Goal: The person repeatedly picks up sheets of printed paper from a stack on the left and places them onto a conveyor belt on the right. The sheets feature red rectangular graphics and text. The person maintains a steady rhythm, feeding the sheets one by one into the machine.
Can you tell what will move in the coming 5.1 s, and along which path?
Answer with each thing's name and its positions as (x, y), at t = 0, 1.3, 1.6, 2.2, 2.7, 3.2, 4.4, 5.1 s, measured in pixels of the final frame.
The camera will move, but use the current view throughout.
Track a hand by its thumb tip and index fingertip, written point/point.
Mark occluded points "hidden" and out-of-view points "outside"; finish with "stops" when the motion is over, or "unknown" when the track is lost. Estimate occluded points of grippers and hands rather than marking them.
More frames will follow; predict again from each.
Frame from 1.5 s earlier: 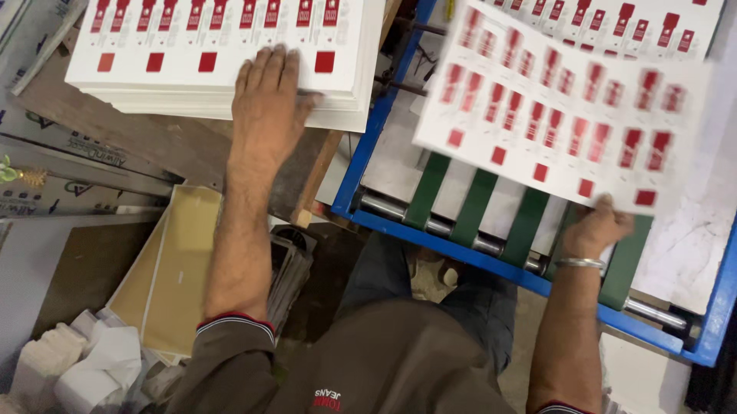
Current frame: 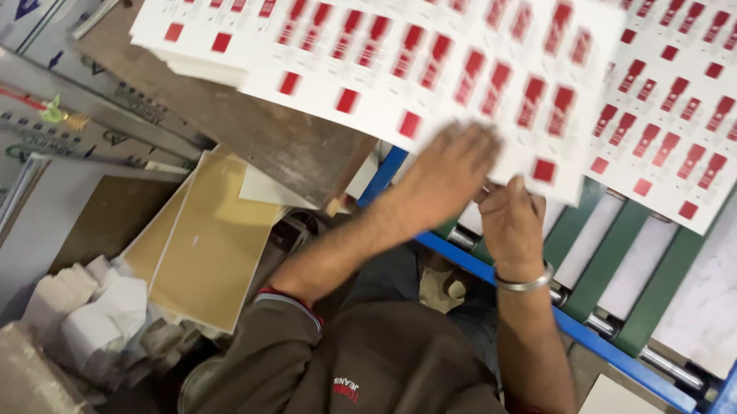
white sheet with red print: (435, 71) (608, 161) (658, 73) (658, 73) (658, 73) (658, 73) hidden hidden
white sheet with red print: (201, 23) (297, 22) (294, 12) (568, 127) (593, 197) (591, 173) (660, 61) (660, 61)
white sheet with red print: hidden hidden hidden (278, 6) (292, 11) (291, 13) (599, 193) (587, 178)
left hand: (469, 173)/(485, 134) (345, 93)/(357, 69) (348, 93)/(360, 64) (395, 115)/(374, 57) (358, 85)/(358, 59) (351, 90)/(355, 64) (361, 83)/(358, 49) (345, 81)/(354, 57)
right hand: (521, 180)/(519, 150) (632, 243)/(630, 234) (593, 233)/(587, 225) (607, 221)/(638, 207) (623, 275)/(644, 271) (619, 256)/(612, 247) (644, 284)/(656, 290) (633, 263)/(630, 250)

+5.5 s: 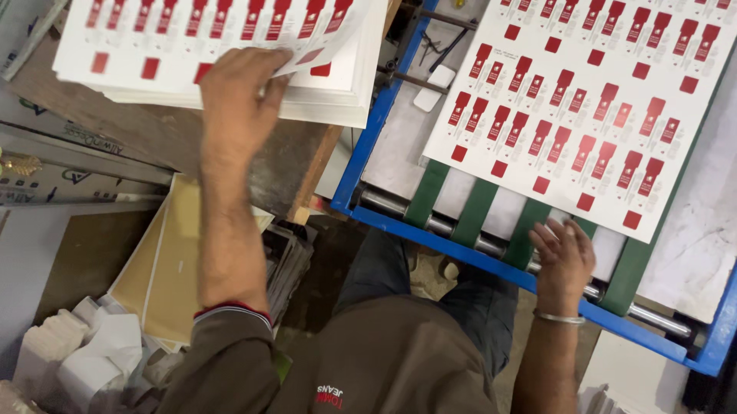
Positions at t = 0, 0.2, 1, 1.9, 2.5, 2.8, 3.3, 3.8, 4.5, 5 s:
white sheet with red print: (207, 29) (315, 62) (577, 168) (608, 42) (608, 42) (608, 42) (608, 42) (608, 42) (608, 42) hidden
white sheet with red print: hidden (97, 30) (223, 31) (223, 35) (397, 91) (562, 128) (556, 187) (556, 162) (589, 55) (589, 55)
white sheet with red print: hidden hidden hidden hidden (143, 27) (143, 27) (232, 29) (226, 31) (372, 92) (584, 166)
left hand: (295, 83)/(299, 54) (398, 157)/(408, 127) (305, 92)/(300, 59) (292, 101)/(294, 67) (443, 214)/(445, 156) (327, 100)/(312, 50) (307, 93)/(313, 65) (300, 102)/(309, 72) (449, 213)/(458, 167) (333, 78)/(324, 42)
right hand: (570, 227)/(566, 218) (505, 206)/(496, 177) (633, 257)/(646, 264) (594, 245)/(591, 238) (500, 183)/(514, 156) (608, 217)/(633, 202) (601, 262)/(617, 248) (599, 231)/(598, 219) (483, 187)/(490, 158) (640, 241)/(653, 240)

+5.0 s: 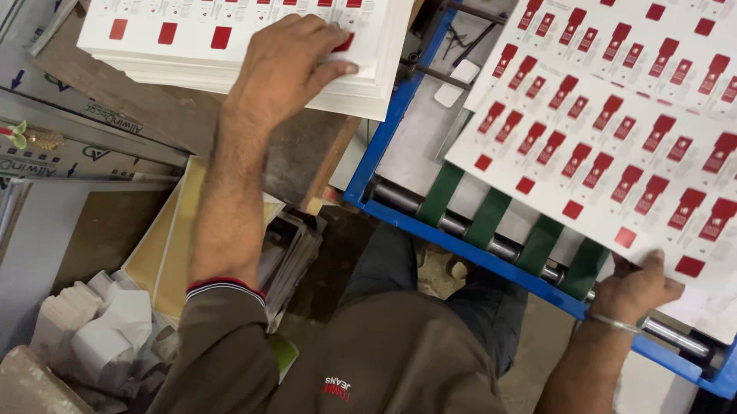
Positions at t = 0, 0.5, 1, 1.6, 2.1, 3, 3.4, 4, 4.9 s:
white sheet with red print: (605, 170) (573, 193) (579, 159) (599, 37) (599, 37) (599, 37) (599, 37) (599, 37) hidden
white sheet with red print: (230, 23) (239, 24) (239, 22) (393, 81) (597, 158) (565, 163) (645, 38) stops
white sheet with red print: hidden hidden hidden (157, 15) (157, 15) (227, 23) (226, 26) (368, 73) (577, 183)
white sheet with red print: hidden hidden hidden hidden hidden hidden hidden (134, 17) (231, 10)
left hand: (346, 70)/(338, 32) (336, 90)/(334, 59) (325, 89)/(332, 59) (464, 199)/(477, 153) (339, 85)/(325, 32) (325, 81)/(328, 56) (328, 103)/(333, 63) (457, 201)/(464, 152) (317, 81)/(316, 53)
right hand: (658, 250)/(671, 250) (614, 269)/(633, 256) (625, 241)/(620, 228) (500, 186)/(508, 155) (647, 239)/(661, 235) (633, 244)/(642, 228) (584, 246)/(577, 237) (516, 170)/(516, 145) (650, 268)/(662, 273)

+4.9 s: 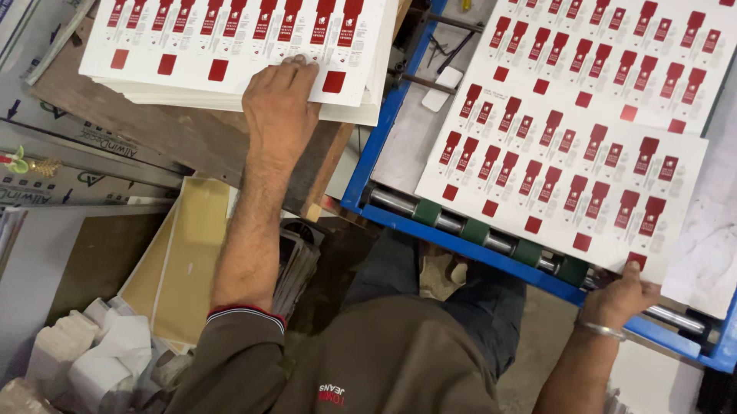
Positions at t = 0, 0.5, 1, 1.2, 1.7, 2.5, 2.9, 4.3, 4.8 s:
white sheet with red print: (561, 182) (563, 158) (555, 53) (555, 53) (555, 53) (555, 53) (555, 53) hidden hidden
white sheet with red print: (233, 29) (228, 35) (312, 85) (355, 94) (564, 174) (549, 159) (562, 42) stops
white sheet with red print: hidden hidden (118, 42) (118, 42) (118, 42) (216, 36) (224, 39) (549, 176) (576, 55)
left hand: (313, 93)/(312, 66) (313, 104)/(315, 74) (432, 173)/(441, 149) (438, 194)/(436, 142) (332, 95)/(322, 62) (320, 101)/(318, 73) (309, 89)/(308, 59) (319, 92)/(318, 66) (321, 103)/(320, 68)
right hand: (636, 262)/(647, 266) (633, 241)/(628, 232) (482, 193)/(470, 160) (506, 173)/(517, 149) (640, 251)/(654, 254) (630, 227)/(628, 213) (552, 220)/(542, 211) (604, 243)/(621, 232) (577, 229)/(568, 221)

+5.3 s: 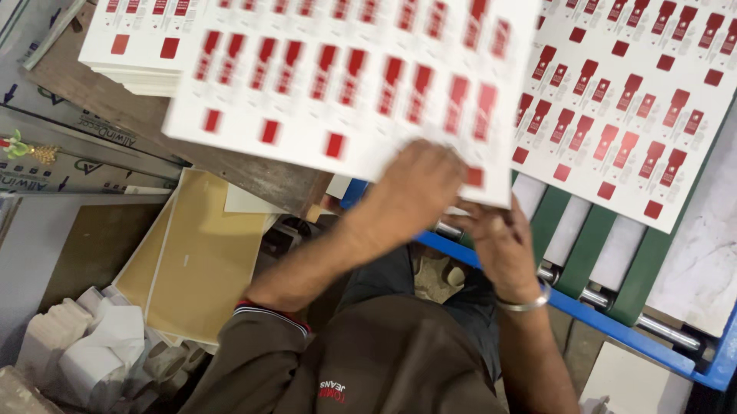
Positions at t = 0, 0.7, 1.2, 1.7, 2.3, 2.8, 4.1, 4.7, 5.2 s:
white sheet with red print: (351, 80) (585, 167) (576, 183) (607, 52) (607, 52) (607, 52) (607, 52) hidden hidden
white sheet with red print: (138, 25) (138, 25) (238, 28) (236, 30) (435, 99) (579, 189) (564, 54) stops
white sheet with red print: hidden hidden hidden hidden (174, 26) (174, 26) (271, 35) (516, 127) (571, 190)
left hand: (445, 186)/(456, 159) (338, 91)/(322, 52) (328, 94)/(323, 73) (316, 99)/(315, 72) (454, 207)/(453, 155) (339, 91)/(328, 56) (352, 118)/(353, 102) (456, 309)/(475, 261) (418, 299)/(431, 205)
right hand: (500, 210)/(492, 180) (644, 255)/(659, 241) (635, 265)/(647, 260) (605, 239)/(592, 231) (523, 193)/(535, 170) (624, 266)/(640, 267) (540, 220)/(532, 205) (595, 227)/(615, 211) (630, 277)/(645, 276)

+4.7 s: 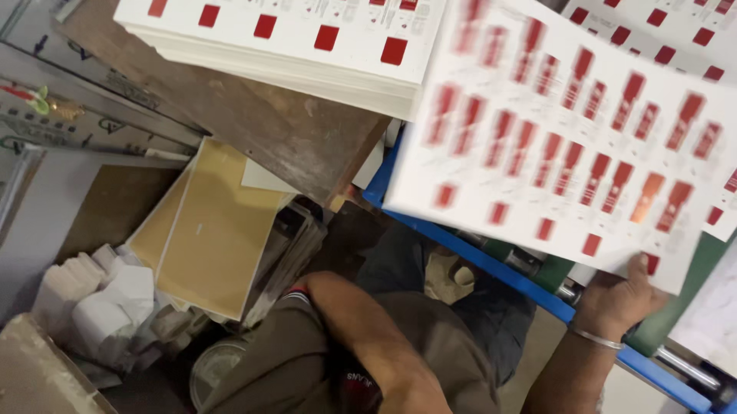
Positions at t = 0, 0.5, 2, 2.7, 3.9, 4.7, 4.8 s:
white sheet with red print: (564, 138) (611, 207) (642, 131) outside stops
white sheet with red print: (276, 21) (276, 21) (309, 5) (546, 120) (674, 140) (676, 91) (671, 88)
white sheet with red print: hidden hidden hidden (267, 13) (320, 2) outside outside
left hand: (490, 336)/(516, 287) (454, 326)/(478, 226) (379, 102)/(385, 68) (462, 195)/(470, 146) (354, 99)/(357, 62) (348, 100)/(369, 63) (352, 106)/(367, 67)
right hand: (636, 251)/(660, 236) (662, 303)/(679, 303) (594, 182)/(630, 171) (617, 219)/(644, 196) (677, 219)/(675, 208) (712, 173)/(700, 163) (703, 181)/(687, 174)

